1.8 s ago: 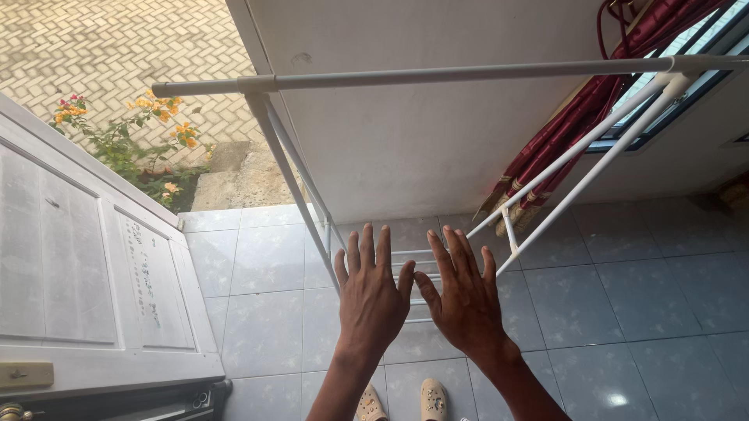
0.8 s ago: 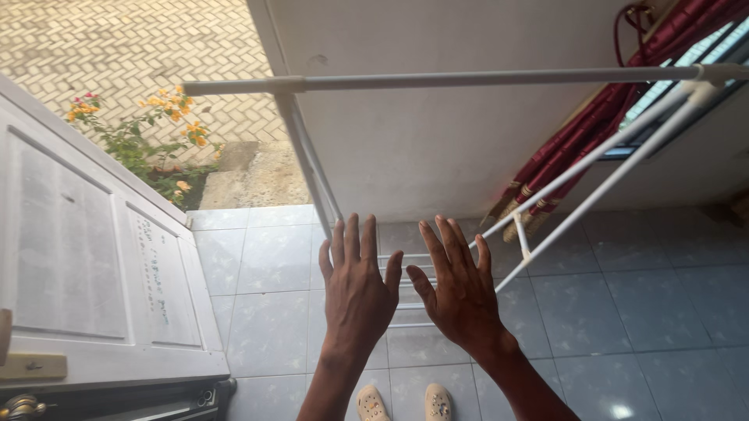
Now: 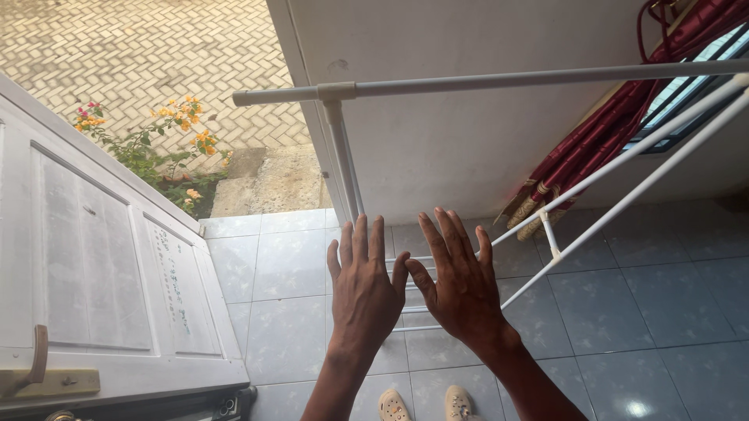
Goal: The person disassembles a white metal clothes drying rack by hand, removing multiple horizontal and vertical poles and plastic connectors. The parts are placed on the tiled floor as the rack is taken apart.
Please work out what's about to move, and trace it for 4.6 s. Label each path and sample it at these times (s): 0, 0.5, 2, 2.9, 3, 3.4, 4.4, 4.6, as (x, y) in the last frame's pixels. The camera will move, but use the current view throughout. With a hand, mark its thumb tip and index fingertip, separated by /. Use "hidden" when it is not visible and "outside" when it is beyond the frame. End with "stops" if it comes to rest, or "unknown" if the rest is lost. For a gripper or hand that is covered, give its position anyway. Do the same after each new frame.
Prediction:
short white tube: (276, 96) (276, 96) hidden hidden hidden hidden hidden (278, 123)
left hand: (405, 256)/(376, 221) (369, 183)/(338, 148) (311, 118)/(305, 129) (326, 122)/(314, 120) (321, 126)/(316, 135) (327, 121)/(336, 117) (324, 127)/(322, 115) (328, 128)/(318, 112)
right hand: (408, 265)/(424, 216) (368, 189)/(377, 140) (342, 124)/(338, 107) stops

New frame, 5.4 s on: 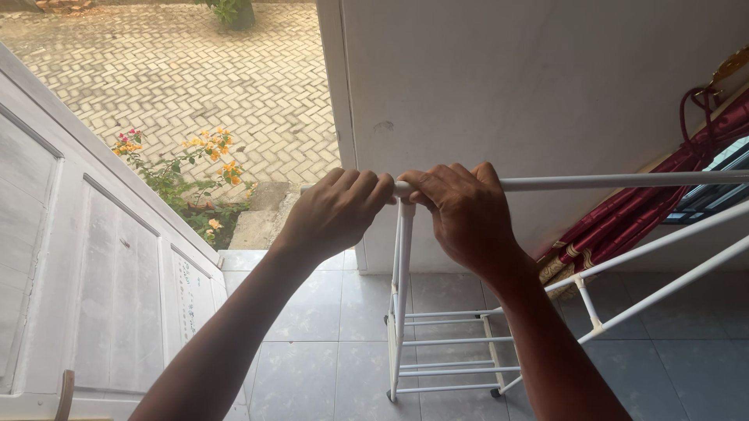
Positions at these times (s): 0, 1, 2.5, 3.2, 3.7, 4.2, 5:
short white tube: (345, 191) (512, 193) (722, 180) (722, 178) (725, 177) (729, 177) (733, 176)
left hand: (390, 199)/(380, 188) (520, 210)/(512, 193) (720, 185)/(727, 169) (720, 183)/(728, 162) (722, 180)/(733, 162) (713, 184)/(734, 163) (715, 184)/(735, 161)
right hand: (412, 193)/(410, 181) (517, 190)/(507, 158) outside outside outside outside/(744, 160) outside

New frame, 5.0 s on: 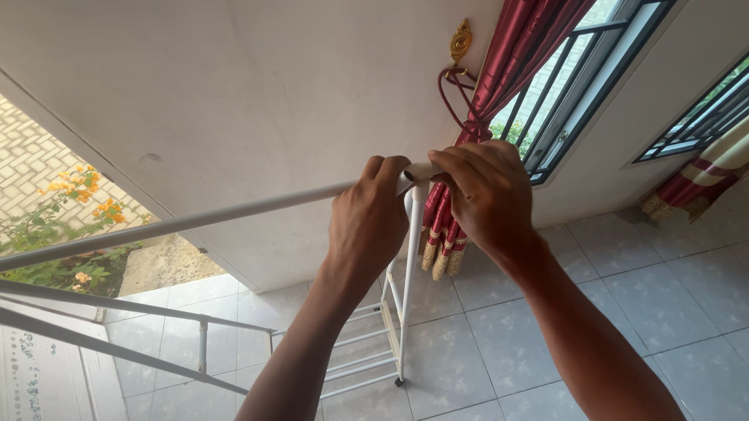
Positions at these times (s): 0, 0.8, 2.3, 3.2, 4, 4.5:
short white tube: (404, 182) (399, 187) (406, 198) (373, 355) outside outside
short white tube: (442, 168) (443, 171) (479, 207) (383, 359) outside outside
left hand: (391, 194)/(400, 168) (392, 196)/(400, 173) (409, 202)/(395, 142) (388, 343)/(400, 347) outside outside
right hand: (431, 166)/(431, 149) (433, 194)/(431, 174) (460, 205)/(468, 187) (402, 396)/(397, 361) outside outside

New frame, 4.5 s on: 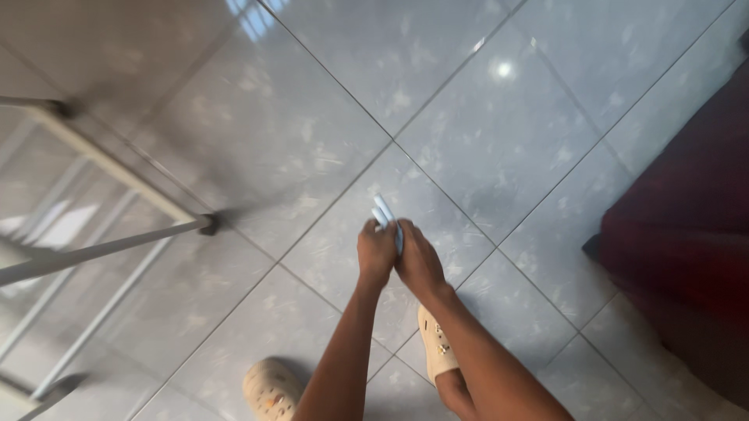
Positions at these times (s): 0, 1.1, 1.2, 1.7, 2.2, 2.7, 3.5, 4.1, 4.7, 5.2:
short white tube: (382, 220) (396, 197) (396, 197) (396, 197) (396, 197) (396, 197) hidden hidden hidden hidden
short white tube: (390, 219) (404, 193) (404, 193) (404, 193) (404, 193) (404, 193) hidden hidden hidden hidden
left hand: (394, 222)/(386, 227) (375, 224)/(368, 229) (368, 251)/(366, 253) outside unknown
right hand: (397, 243)/(397, 225) (383, 236)/(393, 215) (379, 265)/(385, 242) outside unknown

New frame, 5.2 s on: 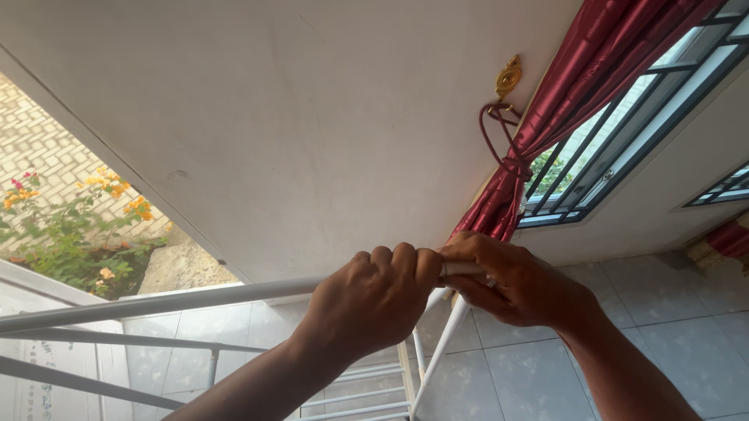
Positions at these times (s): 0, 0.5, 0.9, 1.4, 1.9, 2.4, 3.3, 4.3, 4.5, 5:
long white pole: (217, 296) (260, 302) (206, 291) (127, 308) (80, 324) (59, 341) (85, 357) (222, 308) (224, 320) (198, 328)
white metal drying rack: (360, 386) outside outside outside outside outside outside (347, 408) (349, 403) (352, 411)
left hand: (426, 267)/(404, 276) (265, 337)/(219, 253) (52, 343)/(15, 303) (65, 316)/(53, 300) (50, 311)/(28, 305) (34, 321)/(13, 314) (159, 384)/(114, 334) (414, 268)/(396, 276) (417, 279)/(398, 284) (409, 279)/(414, 252)
right hand: (447, 283)/(440, 262) (435, 286)/(426, 246) (123, 336)/(113, 295) (58, 325)/(77, 308) (46, 331)/(75, 309) (28, 347)/(39, 317) (168, 346)/(158, 302) (438, 290)/(459, 279) stops

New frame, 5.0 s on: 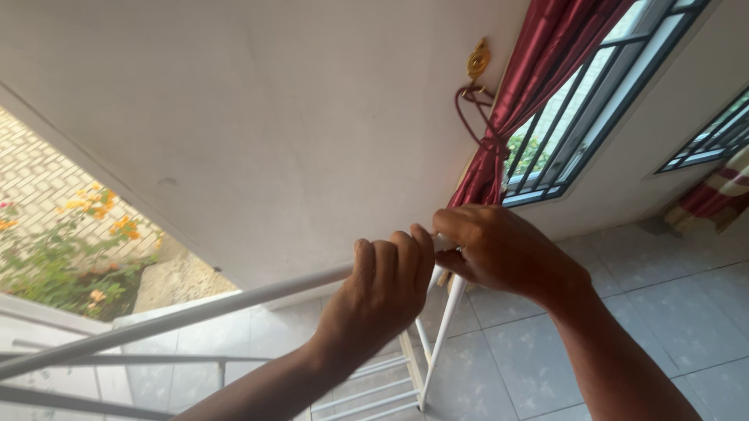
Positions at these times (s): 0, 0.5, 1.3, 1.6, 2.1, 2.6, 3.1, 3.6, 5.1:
long white pole: (217, 306) (212, 318) (204, 315) (190, 330) (205, 329) (196, 367) (404, 299) (456, 409) outside
white metal drying rack: (369, 384) (358, 388) (352, 387) (348, 392) (353, 388) (353, 401) (402, 378) stops
left hand: (407, 249)/(408, 222) (411, 262)/(392, 264) (412, 257)/(389, 263) (412, 258)/(393, 285) (396, 261)/(387, 257) (412, 292)/(396, 301) (408, 314)/(402, 306) (444, 373)/(454, 374) outside
right hand: (432, 262)/(450, 246) (423, 265)/(438, 249) (419, 272)/(445, 258) (422, 278)/(436, 269) (417, 287)/(435, 271) (426, 268)/(441, 263) (434, 281)/(430, 224) outside outside

